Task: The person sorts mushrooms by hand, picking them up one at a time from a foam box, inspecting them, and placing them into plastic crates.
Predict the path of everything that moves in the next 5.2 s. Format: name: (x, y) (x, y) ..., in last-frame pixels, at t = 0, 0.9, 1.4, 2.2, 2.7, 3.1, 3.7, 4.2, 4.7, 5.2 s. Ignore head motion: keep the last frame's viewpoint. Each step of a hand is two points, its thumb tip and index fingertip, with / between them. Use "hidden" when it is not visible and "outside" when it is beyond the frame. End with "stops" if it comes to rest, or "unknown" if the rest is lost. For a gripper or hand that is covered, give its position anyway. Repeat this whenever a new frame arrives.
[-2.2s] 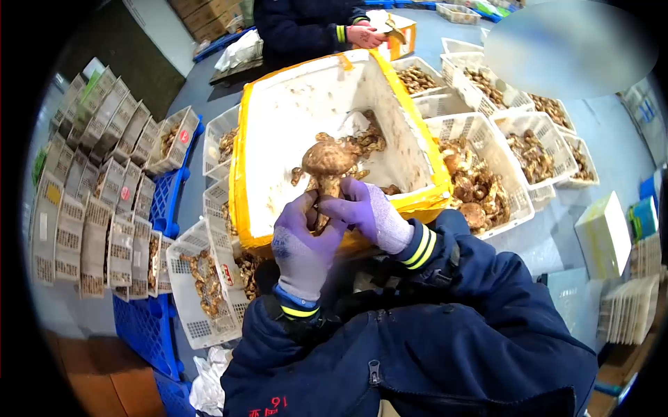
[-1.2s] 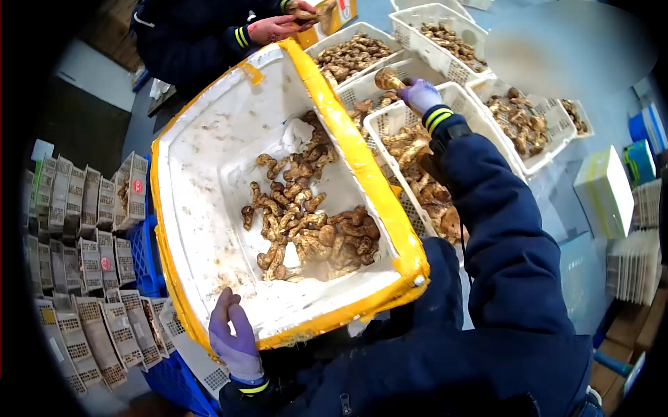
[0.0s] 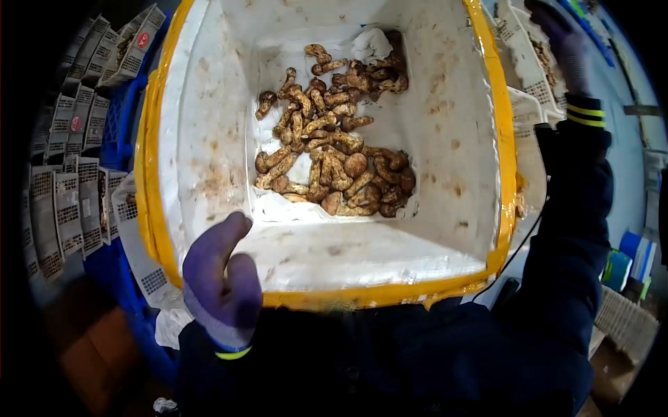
long-stemmed brown mushroom: (277, 171) (277, 171) (269, 173) (150, 245) (205, 293) (265, 250) (329, 264) (534, 214) hidden hidden
left hand: (234, 260)/(233, 222) (131, 285)/(131, 236) (142, 272)/(132, 240) (147, 332)/(170, 291) (214, 387)/(221, 354) (291, 347)/(241, 325) (312, 369)/(310, 355) (345, 357)/(352, 327) (142, 297)/(144, 253) (134, 272)/(135, 232)
right hand: (536, 17)/(527, 6) (288, 174)/(282, 165) (274, 165)/(274, 158) (201, 366)/(177, 351) (260, 401)/(242, 360) (275, 358)/(260, 340) (344, 387)/(325, 347) (535, 220)/(528, 217) (579, 205)/(576, 184) (298, 116)/(298, 116)

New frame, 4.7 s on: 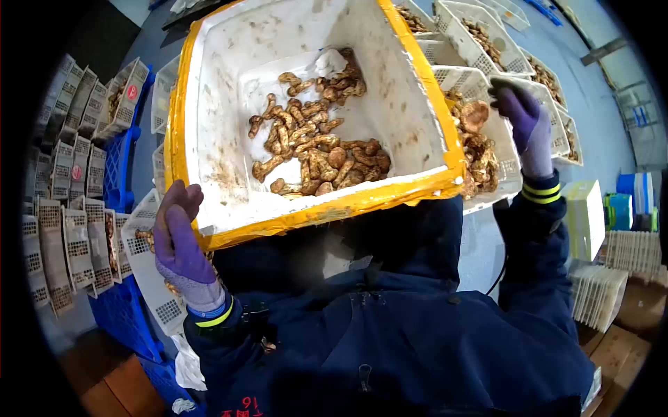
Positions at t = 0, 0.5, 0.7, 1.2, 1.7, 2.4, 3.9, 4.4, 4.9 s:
mushroom with round reddish-brown cap: (337, 157) (337, 157) (337, 157) (337, 157) (335, 159) (218, 118) (512, 107) (437, 34) hidden
left hand: (173, 209)/(179, 184) (161, 220)/(167, 187) (167, 217)/(177, 194) (175, 209)/(187, 199) (167, 228)/(183, 200) (182, 207)/(185, 185) (264, 208)/(238, 182) (250, 183)/(242, 169) (246, 199)/(243, 174)
right hand: (500, 98)/(493, 88) (284, 118)/(283, 120) (324, 152)/(324, 152) (323, 153)/(317, 149) (316, 156)/(304, 153) (251, 82)/(263, 93) (511, 124)/(496, 123) (439, 46)/(444, 48) (413, 59)/(418, 60)

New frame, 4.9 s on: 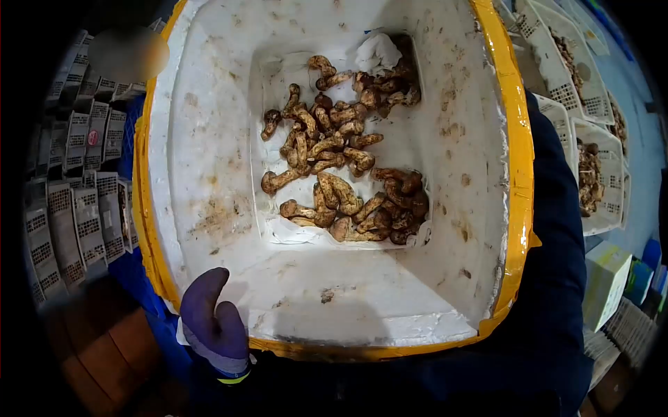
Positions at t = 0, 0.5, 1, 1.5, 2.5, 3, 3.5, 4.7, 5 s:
thick-stemmed brown mushroom: (344, 195) (344, 195) (344, 195) (350, 198) (180, 348) (223, 355) (227, 355) (258, 372) (264, 370)
left hand: (223, 306)/(217, 279) (195, 338)/(189, 294) (171, 327)/(163, 302) (177, 321)/(164, 298) (182, 371)/(193, 350) (238, 396)/(220, 371) (241, 402)/(233, 382) (287, 408)/(245, 394) outside/(256, 390)
right hand: (489, 72)/(495, 72) outside (325, 186)/(323, 175) (327, 203)/(337, 185) (236, 413)/(193, 412) (264, 402)/(259, 375) (269, 404)/(267, 382) (260, 416)/(270, 394) (266, 412)/(278, 393)

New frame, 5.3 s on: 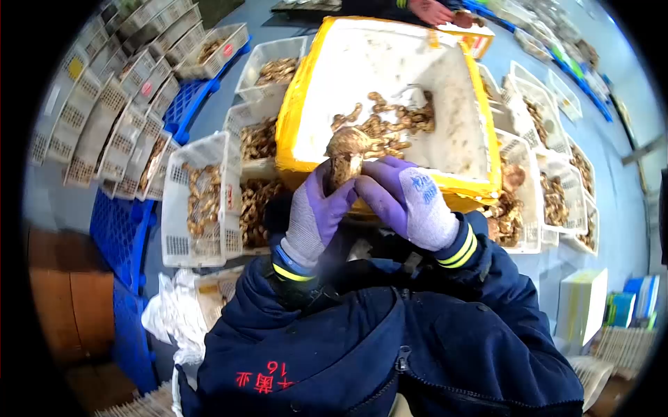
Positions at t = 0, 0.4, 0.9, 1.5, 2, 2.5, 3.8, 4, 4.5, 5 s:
thick-stemmed brown mushroom: (347, 156) (206, 249) (240, 319) hidden hidden hidden hidden hidden hidden hidden
mottled brown mushroom: (337, 154) (337, 154) (337, 154) (337, 154) (331, 155) (340, 84) (537, 94) (519, 106) hidden hidden
left hand: (360, 186)/(350, 164) (212, 263)/(221, 259) (244, 320)/(246, 320) (245, 139)/(244, 124) (281, 121)/(286, 113) (279, 118)/(282, 105) (354, 141)/(353, 130) (343, 127)/(341, 121) (336, 133)/(337, 127) (334, 137)/(336, 129)
right hand: (367, 193)/(367, 175) (370, 156)/(365, 149) (376, 97)/(375, 91) (363, 116)/(362, 119) (342, 164)/(342, 157) (350, 91)/(340, 91) (530, 105)/(519, 98) (519, 111)/(524, 110) (478, 116)/(481, 115) (494, 93)/(492, 89)

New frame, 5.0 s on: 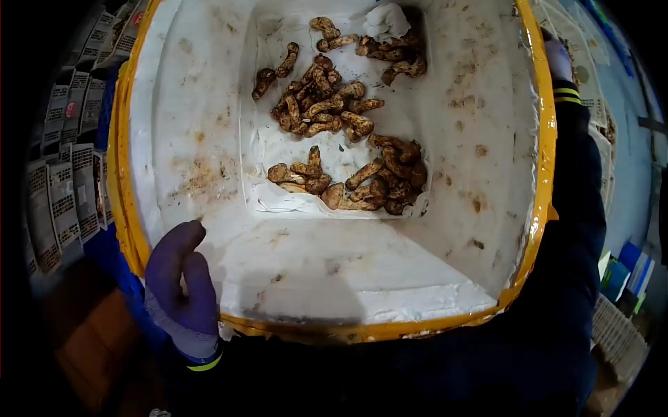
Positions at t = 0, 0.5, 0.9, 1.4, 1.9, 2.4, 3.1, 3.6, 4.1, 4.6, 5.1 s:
open-capped mushroom with curved stem: (342, 199) (342, 199) (342, 199) (332, 199) (334, 199) (313, 178) (159, 398) (254, 400) (463, 393) (611, 242) (545, 187)
left hand: (191, 260)/(190, 234) (135, 306)/(147, 267) (121, 333)/(160, 291) (123, 344)/(146, 297) (126, 343)/(145, 295) (127, 319)/(141, 283) outside/(211, 401) outside outside (204, 289)/(197, 248) (211, 278)/(202, 247)
right hand: (535, 34)/(531, 25) (237, 162)/(245, 141) (335, 206)/(346, 187) (324, 212)/(332, 186) (329, 215)/(334, 189) (304, 194)/(301, 168) outside/(101, 387) outside/(274, 395) outside (599, 260)/(595, 242) (549, 193)/(558, 184)

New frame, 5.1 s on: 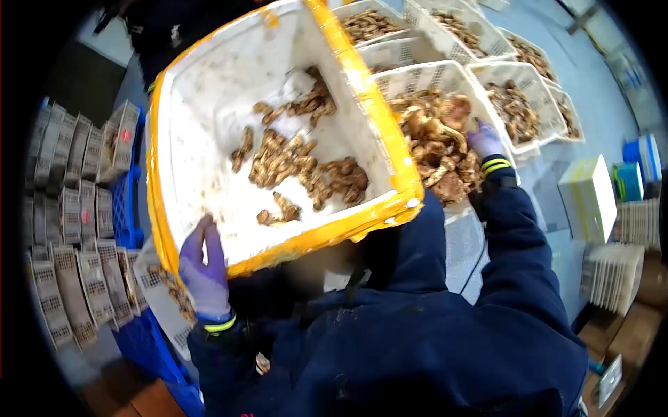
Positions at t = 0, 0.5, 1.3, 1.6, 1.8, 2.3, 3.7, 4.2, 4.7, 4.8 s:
small-capped mushroom with tapered stem: (269, 218) (269, 218) (256, 197) (189, 184) (166, 226) (219, 259) (163, 274) hidden hidden hidden
left hand: (210, 232)/(206, 221) (164, 248)/(156, 229) (162, 255)/(164, 237) (158, 253)/(154, 233) (164, 271)/(186, 246) (225, 305)/(231, 288) (167, 283)/(177, 286) (145, 248)/(150, 237) (150, 257)/(154, 242) (150, 256)/(159, 242)
right hand: (468, 130)/(475, 119) (205, 118)/(200, 117) (255, 201)/(249, 196) (182, 182)/(167, 170) (162, 232)/(134, 199) (238, 295)/(215, 286) (197, 205)/(204, 184) (224, 166)/(226, 165) (259, 190)/(255, 188) (260, 189)/(257, 186)

